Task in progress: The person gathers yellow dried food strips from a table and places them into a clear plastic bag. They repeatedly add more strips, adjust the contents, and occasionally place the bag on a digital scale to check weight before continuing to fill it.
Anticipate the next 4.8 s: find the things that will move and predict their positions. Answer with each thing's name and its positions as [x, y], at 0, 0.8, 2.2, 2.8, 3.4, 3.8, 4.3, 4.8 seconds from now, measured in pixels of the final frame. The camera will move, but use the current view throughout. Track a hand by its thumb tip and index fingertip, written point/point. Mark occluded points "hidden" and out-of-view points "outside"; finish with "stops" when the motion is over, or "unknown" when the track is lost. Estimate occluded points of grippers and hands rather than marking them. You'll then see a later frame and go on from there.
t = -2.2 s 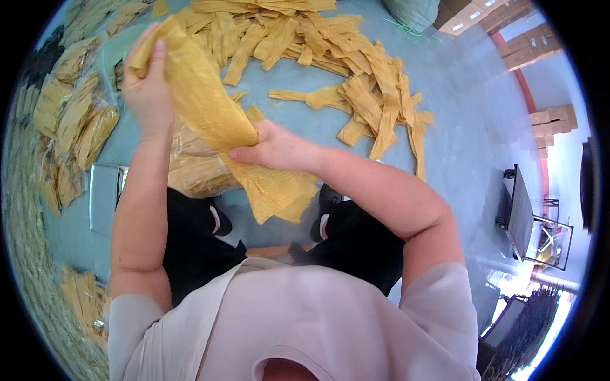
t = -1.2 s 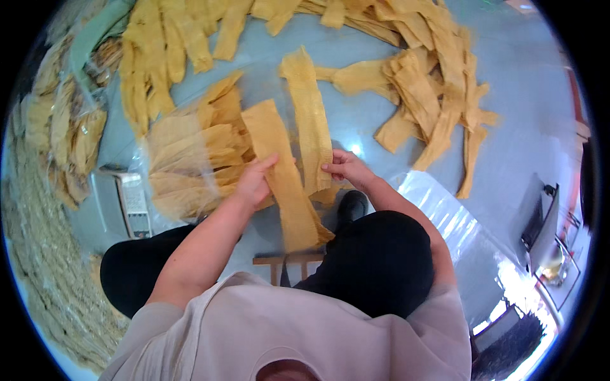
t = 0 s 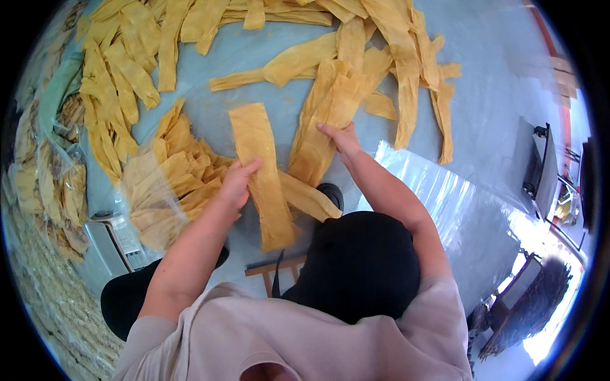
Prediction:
clear plastic bag of yellow strips: [172, 183] [172, 183] [172, 183] [172, 201] [160, 188] [168, 184] stops
folded bundle of yellow strips: [262, 176] [257, 186] [168, 170] [196, 175] hidden hidden hidden hidden
bunch of yellow dried strips: [324, 119] [301, 187] hidden hidden hidden hidden hidden hidden
narrow yellow dried strip: [253, 76] [253, 76] [253, 76] [253, 76] [253, 76] [260, 74] [317, 176] [342, 186]
long yellow dried strip: hidden hidden hidden hidden hidden hidden [348, 110] [328, 108]
left hand: [256, 158]/[260, 154] [263, 141]/[277, 142] [146, 158]/[165, 143] [161, 183]/[158, 173] [162, 194]/[160, 186] [168, 202]/[167, 198] [140, 201]/[142, 195] [205, 164]/[213, 158]
right hand: [324, 122]/[329, 117] [284, 156]/[279, 140] [163, 190]/[159, 140] [212, 188]/[197, 157] [183, 224]/[170, 212] [264, 68]/[273, 51] [332, 181]/[335, 170] [323, 130]/[338, 111]

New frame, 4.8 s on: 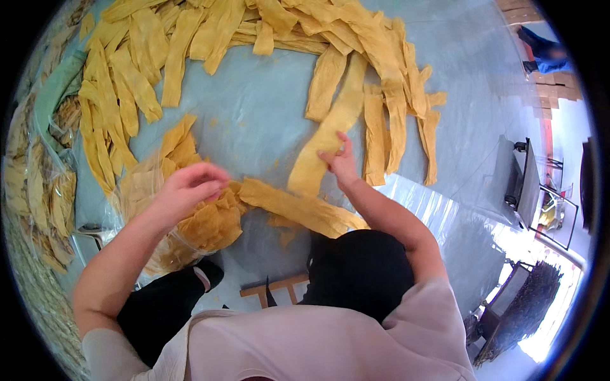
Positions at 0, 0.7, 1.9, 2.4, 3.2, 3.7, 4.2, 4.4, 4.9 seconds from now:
long yellow dried strip: [329, 133] [317, 192] [270, 169] [297, 183] [216, 181] [266, 157] [305, 159] [283, 163] [271, 174]
crinkled yellow dried strip: [375, 133] [375, 133] [317, 172] [322, 152] hidden hidden hidden hidden hidden
left hand: [219, 181]/[226, 176] [292, 193]/[300, 178] [282, 146]/[275, 142] [299, 183]/[304, 154] [191, 146]/[186, 134] [251, 117]/[238, 94] [291, 130]/[284, 123] [262, 136]/[259, 129] [250, 156]/[251, 153]
right hand: [322, 154]/[336, 137] [338, 136]/[327, 140] [326, 195]/[325, 177] [322, 179]/[316, 171] [298, 202]/[281, 198] [299, 150]/[293, 130] [340, 124]/[333, 112] [400, 94]/[415, 88] [390, 97]/[404, 94]

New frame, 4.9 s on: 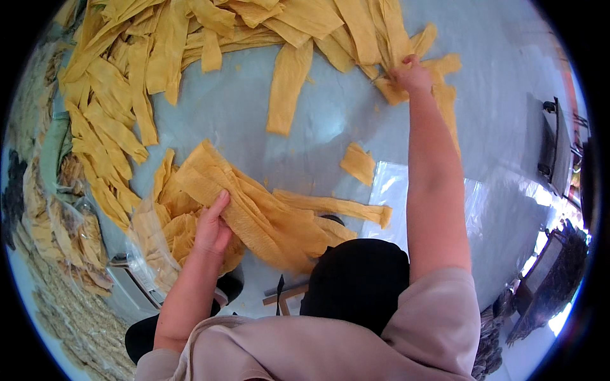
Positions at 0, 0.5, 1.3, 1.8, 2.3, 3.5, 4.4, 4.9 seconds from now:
clear plastic bag of yellow strips: [172, 229] [172, 229] [172, 229] [172, 229] [172, 229] [192, 230] [179, 245] [189, 227]
long yellow dried strip: [248, 210] [245, 223] [231, 251] [170, 350] [212, 366] [163, 234] [155, 220] hidden
bunch of long yellow strips: [391, 38] [313, 149] [271, 187] [175, 370] hidden hidden hidden hidden
left hand: [224, 193]/[230, 184] [219, 208]/[223, 196] [204, 239]/[212, 222] [112, 338]/[117, 317] [154, 363]/[165, 357] [165, 220]/[156, 209] [149, 238]/[146, 229] [166, 241]/[154, 229]
right hand: [390, 72]/[407, 64] [298, 193]/[314, 186] [280, 180]/[283, 146] [129, 346]/[120, 308] [85, 364]/[74, 332] [167, 250]/[142, 201] [168, 222]/[142, 218] [167, 191]/[173, 161]

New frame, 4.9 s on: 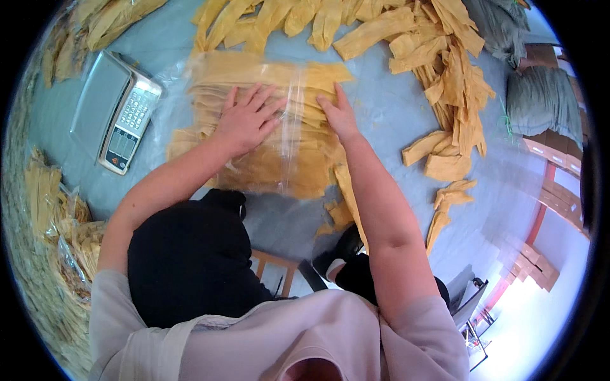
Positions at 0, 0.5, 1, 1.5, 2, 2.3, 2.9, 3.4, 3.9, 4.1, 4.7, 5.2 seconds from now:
clear plastic bag of yellow strips: [262, 129] [252, 126] [255, 122] [244, 115] stops
twisted yellow dried strip: [438, 224] [438, 224] [434, 224] [430, 223] [437, 228] [444, 200] [443, 168] [444, 173] [403, 180] [404, 190] [456, 256] [444, 254]
V-folded yellow dried strip: [455, 193] [455, 193] [455, 193] [455, 193] [455, 193] [456, 194] [461, 174] [460, 175] hidden hidden hidden hidden
wide yellow dried strip: [448, 168] [448, 168] [448, 168] [448, 168] [448, 168] [448, 168] [444, 158] [445, 164] [401, 173] hidden hidden hidden
small bunch of yellow strips: hidden hidden hidden [417, 143] [417, 143] [417, 143] [417, 143] [417, 143] [379, 155] [366, 169] stops
left hand: [269, 120]/[277, 98] [161, 117]/[175, 122] [180, 114]/[164, 105] [204, 83]/[204, 65] [308, 151]/[300, 139] [317, 157]/[311, 142] [325, 170]/[324, 155] [334, 187]/[330, 169] [336, 239]/[339, 217] [346, 252]/[349, 231] [477, 228]/[461, 169] [424, 272]/[453, 152]
right hand: [322, 95]/[337, 85] [330, 123]/[337, 116] [384, 137]/[388, 123] [422, 235]/[431, 235] [430, 230]/[430, 233] [443, 190]/[451, 197] [428, 149]/[451, 161] [420, 176]/[444, 177] [383, 216]/[404, 195] [395, 216]/[409, 192] [428, 292]/[429, 230] [490, 235]/[497, 179]

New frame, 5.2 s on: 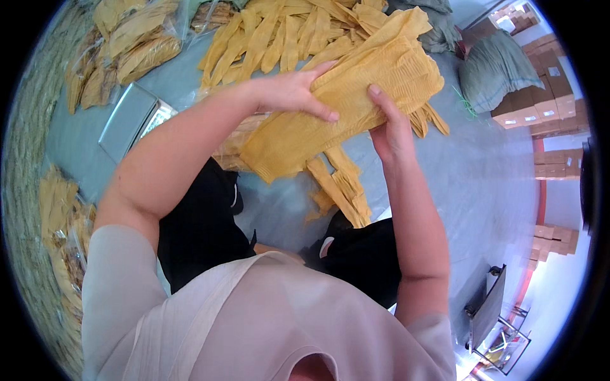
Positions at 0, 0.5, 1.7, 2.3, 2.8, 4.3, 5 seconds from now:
clear plastic bag of yellow strips: [234, 138] [234, 138] [254, 142] [253, 139] [257, 135] [256, 132] [251, 128]
twisted yellow dried strip: [343, 100] [349, 117] [272, 134] hidden hidden hidden hidden
small bunch of yellow strips: [341, 162] [341, 162] [341, 162] [341, 162] [337, 151] [359, 142] [310, 116]
left hand: [341, 119]/[339, 70] [292, 103]/[291, 104] [219, 89]/[219, 86] [212, 105]/[211, 102] [263, 126]/[265, 115] [263, 112]/[260, 115] [269, 109]/[266, 113]
right hand: [378, 89]/[380, 74] [382, 113]/[381, 109] [307, 132]/[302, 141] [289, 120]/[296, 113] [336, 151]/[340, 149] [373, 151]/[371, 141] [310, 122]/[301, 115]

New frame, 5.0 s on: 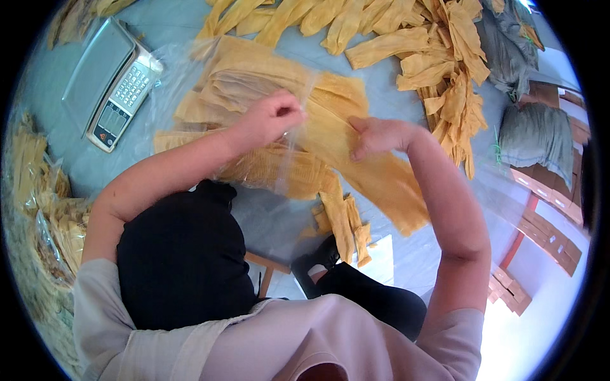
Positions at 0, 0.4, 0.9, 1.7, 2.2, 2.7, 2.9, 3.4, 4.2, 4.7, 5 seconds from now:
clear plastic bag of yellow strips: [262, 119] [263, 117] [267, 119] [272, 118] stops
flat yellow dried strip: [336, 214] [336, 214] [336, 214] [404, 177] [393, 193] [355, 189] [392, 173] [364, 223] [390, 167] [390, 154] [367, 240]
small bunch of yellow strips: [362, 162] [330, 115] hidden hidden hidden hidden hidden hidden hidden hidden hidden
left hand: [301, 114]/[294, 118] [226, 91]/[225, 89] [183, 74]/[192, 75] [252, 116]/[258, 86] [252, 117]/[259, 87] unknown
right hand: [354, 156]/[342, 128] [342, 103]/[347, 87] [354, 104]/[350, 101] [400, 170]/[400, 164] [389, 195]/[390, 185] [355, 188]/[368, 175] [393, 172]/[401, 160] [376, 216]/[383, 221] [398, 170]/[405, 173] [397, 149]/[404, 150] [382, 236]/[387, 236]

